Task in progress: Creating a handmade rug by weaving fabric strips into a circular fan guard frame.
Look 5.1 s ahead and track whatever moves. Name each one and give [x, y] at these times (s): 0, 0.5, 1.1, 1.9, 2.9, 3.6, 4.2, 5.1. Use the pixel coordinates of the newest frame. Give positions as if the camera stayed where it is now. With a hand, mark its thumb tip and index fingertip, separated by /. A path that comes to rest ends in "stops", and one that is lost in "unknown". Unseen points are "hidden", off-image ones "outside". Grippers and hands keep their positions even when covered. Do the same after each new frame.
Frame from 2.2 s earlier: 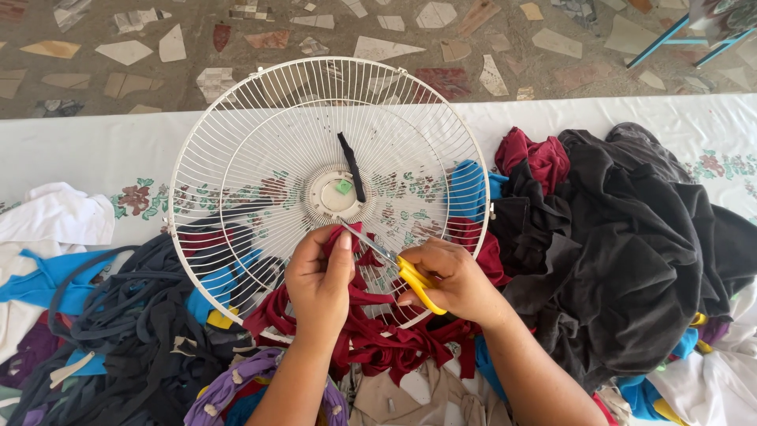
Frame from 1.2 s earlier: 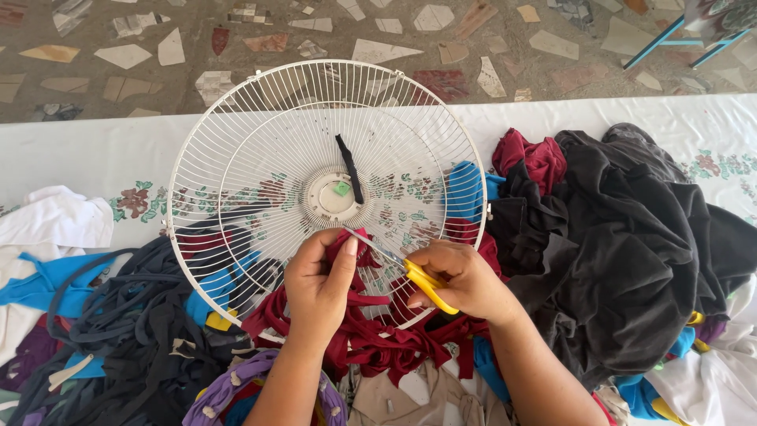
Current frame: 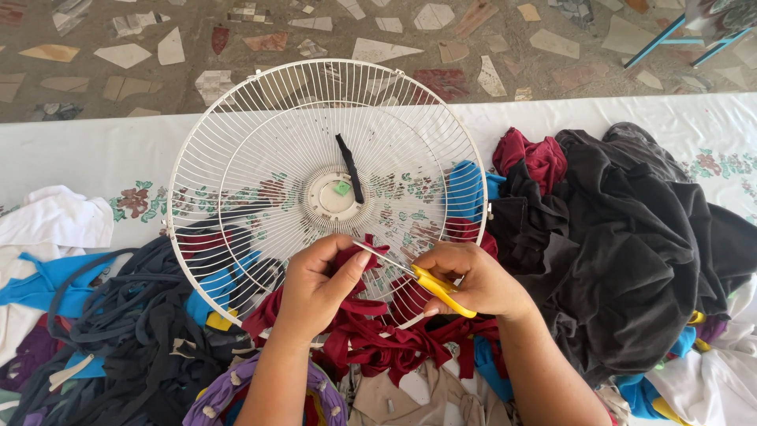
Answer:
yellow-handled scissors: [421, 276] [423, 280] [427, 286] [426, 287] [462, 237] [476, 237] [479, 242] [473, 235]
narrow maroon fabric strip: [360, 258] [355, 267] [352, 282] [352, 285] [404, 267] [414, 257] [421, 263] [412, 260]
left hand: [365, 256]/[362, 262] [363, 267]/[366, 266] [362, 285]/[366, 282] [363, 288]/[365, 285] [407, 269]/[406, 259] [411, 268]/[405, 261] [414, 270]/[410, 258] [404, 266]/[400, 257]
right hand: [427, 318]/[417, 275] [431, 323]/[420, 280] [440, 329]/[427, 290] [435, 326]/[424, 290] [419, 283]/[426, 230] [429, 270]/[447, 227] [429, 276]/[448, 231] [426, 271]/[443, 226]

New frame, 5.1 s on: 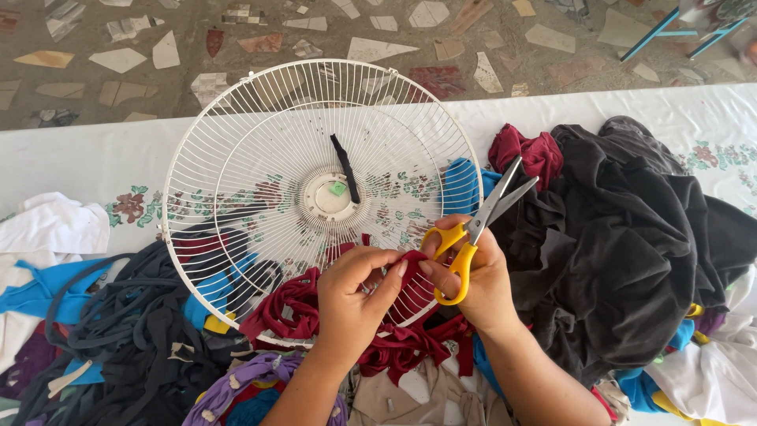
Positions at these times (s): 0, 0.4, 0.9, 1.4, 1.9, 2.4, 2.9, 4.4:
yellow-handled scissors: [471, 234] [474, 238] [482, 238] [477, 239] [475, 249] [428, 268] [397, 271] [391, 271]
narrow maroon fabric strip: [410, 260] [416, 260] [408, 258] [410, 267] [408, 270] [368, 255] [363, 252] [353, 250]
left hand: [402, 267]/[398, 257] [408, 268]/[406, 256] [406, 267]/[402, 253] [417, 278]/[409, 263] [413, 277]/[407, 264] [366, 256]/[363, 248] [359, 253]/[359, 239] [346, 248]/[346, 246]
right hand: [424, 271]/[440, 226] [423, 271]/[441, 227] [430, 265]/[449, 224] [426, 266]/[441, 231] [423, 272]/[433, 249] [405, 300]/[406, 239] [386, 315]/[393, 257] [378, 313]/[392, 268]

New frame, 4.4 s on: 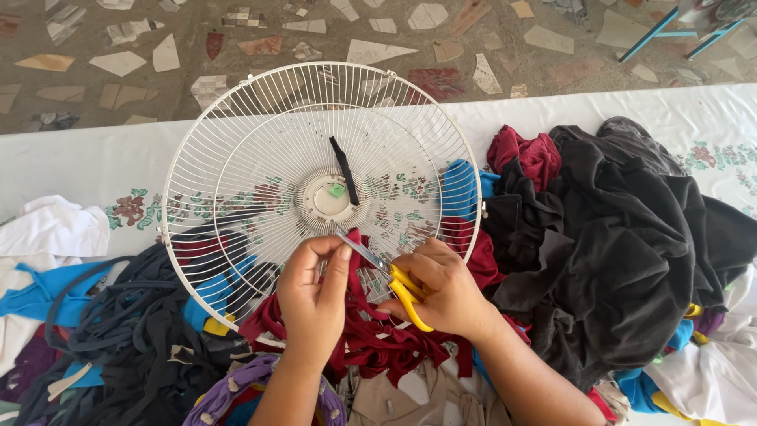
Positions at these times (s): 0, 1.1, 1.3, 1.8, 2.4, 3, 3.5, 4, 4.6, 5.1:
yellow-handled scissors: [392, 272] [412, 247] [407, 244] [408, 234] stops
narrow maroon fabric strip: [354, 251] [389, 258] [390, 258] [392, 249] [407, 253] [416, 251] hidden hidden hidden [369, 264]
wide maroon fabric piece: [474, 251] [474, 251] [474, 251] [474, 251] [474, 259] [444, 280] [381, 252] [420, 274] [404, 268] [510, 233]
left hand: [347, 249]/[347, 247] [381, 262]/[386, 256] [382, 262]/[386, 252] [381, 257]/[376, 248] [391, 263]/[398, 245] [409, 275]/[416, 261] [335, 239]/[336, 231] [396, 267]/[398, 255] [410, 273]/[402, 259] [361, 255]/[350, 233]
right hand: [378, 314]/[393, 269] [418, 268]/[416, 263] [416, 262]/[412, 250] [509, 216]/[509, 211] [478, 255]/[478, 229] [460, 259]/[449, 251] [488, 260]/[479, 248] [454, 230]/[452, 223] [392, 291]/[386, 244] [536, 200]/[526, 186]

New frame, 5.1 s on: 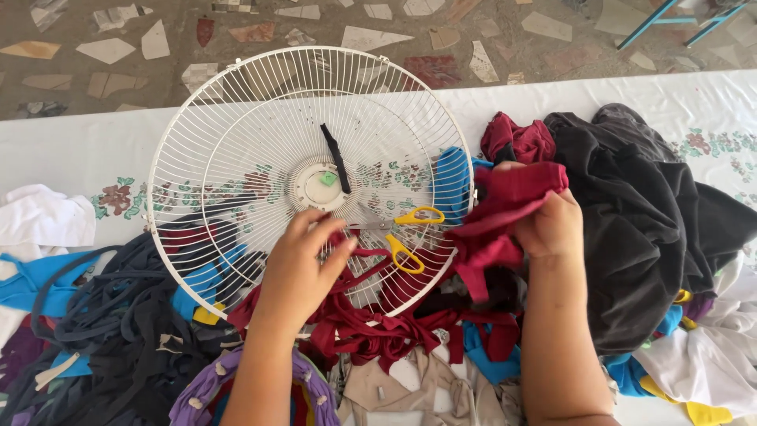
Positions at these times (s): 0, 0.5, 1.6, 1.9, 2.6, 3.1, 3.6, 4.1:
narrow maroon fabric strip: [355, 251] [333, 226] stops
wide maroon fabric piece: [499, 219] [406, 259] [406, 323] [423, 307] [377, 327] [340, 328] [396, 303] [414, 282]
left hand: [353, 244]/[341, 222] [428, 283]/[421, 252] [340, 318]/[313, 328] [380, 304]/[372, 294] [300, 298]/[301, 319] [239, 308]/[252, 316] [418, 270]/[408, 219] [422, 249]/[423, 231]
right hand: [527, 187]/[517, 173] [413, 249]/[401, 219] [480, 263]/[466, 246] [507, 221]/[495, 210] [477, 226]/[461, 223] [483, 214]/[462, 213] [431, 224]/[420, 202] [429, 215]/[420, 200]

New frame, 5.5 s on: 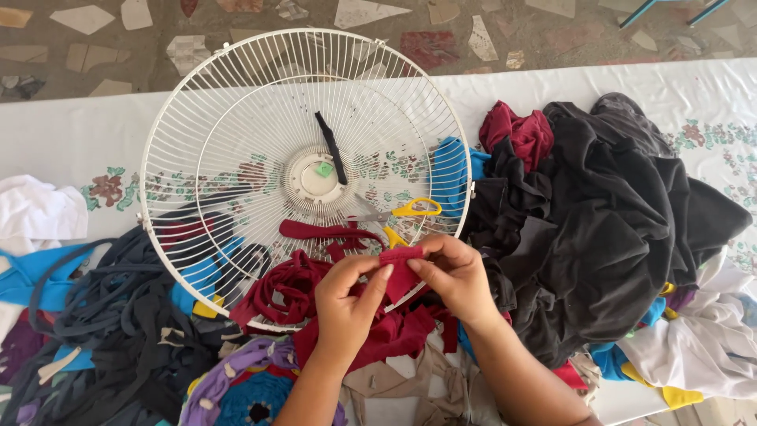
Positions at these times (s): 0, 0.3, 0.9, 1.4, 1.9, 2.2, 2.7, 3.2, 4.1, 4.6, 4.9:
yellow-handled scissors: [392, 220] [392, 220] [392, 220] [392, 220] [392, 220] [392, 220] [392, 220] [389, 235] [387, 249] [396, 228] [418, 195]
wide maroon fabric piece: [390, 305] [391, 312] [393, 318] [386, 320] [386, 315] [393, 321] [391, 317] [380, 322] [364, 316] [366, 311] [367, 310]
left hand: [388, 271]/[379, 257] [389, 271]/[381, 266] [385, 275]/[392, 259] [385, 276]/[380, 267] [369, 262]/[367, 251] [408, 287]/[399, 256] [399, 284]/[394, 261] [381, 269]/[384, 265] [356, 237]/[360, 230] [350, 230]/[355, 223] [349, 230]/[357, 224]
right hand: [413, 265]/[413, 259] [400, 263]/[409, 259] [396, 270]/[400, 253] [383, 286]/[380, 267] [405, 289]/[395, 270] [410, 278]/[401, 275] [413, 267]/[407, 265] [406, 250]/[408, 245] [395, 267]/[396, 260] [412, 243]/[410, 228] [429, 220]/[428, 197]

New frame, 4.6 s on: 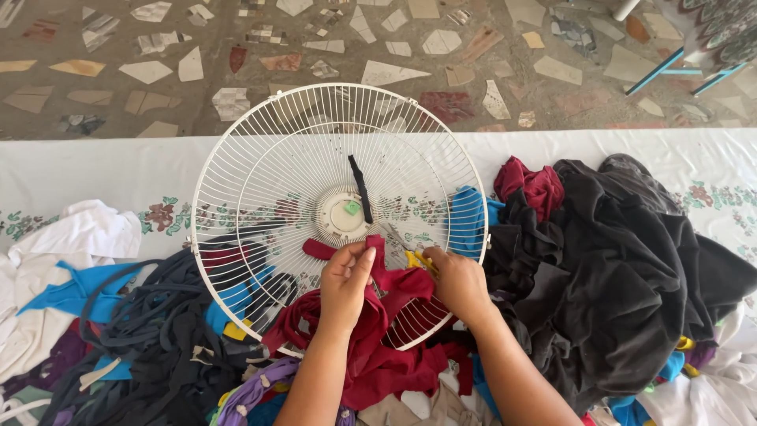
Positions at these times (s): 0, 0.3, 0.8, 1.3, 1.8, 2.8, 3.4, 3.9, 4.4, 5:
yellow-handled scissors: [413, 254] [435, 224] [393, 277] [400, 266] [424, 260] [457, 254] [455, 259] [452, 243] [454, 240] [465, 239]
wide maroon fabric piece: [383, 331] [384, 330] [383, 330] [385, 333] [391, 332] [394, 332] stops
left hand: [371, 253]/[376, 248] [371, 253]/[379, 247] [368, 251]/[372, 247] [377, 256]/[380, 251] [384, 258]/[388, 259] [390, 262]/[395, 257] [403, 271]/[411, 267] [402, 270]/[407, 266] [411, 276]/[414, 269] [424, 292]/[413, 286]
right hand: [428, 270]/[426, 255] [444, 248]/[445, 226] [423, 262]/[418, 250] [390, 283]/[393, 276] [421, 257]/[417, 245] [451, 267]/[439, 218] [453, 275]/[428, 233] [430, 265]/[430, 226] [428, 265]/[440, 236] [435, 260]/[452, 232]

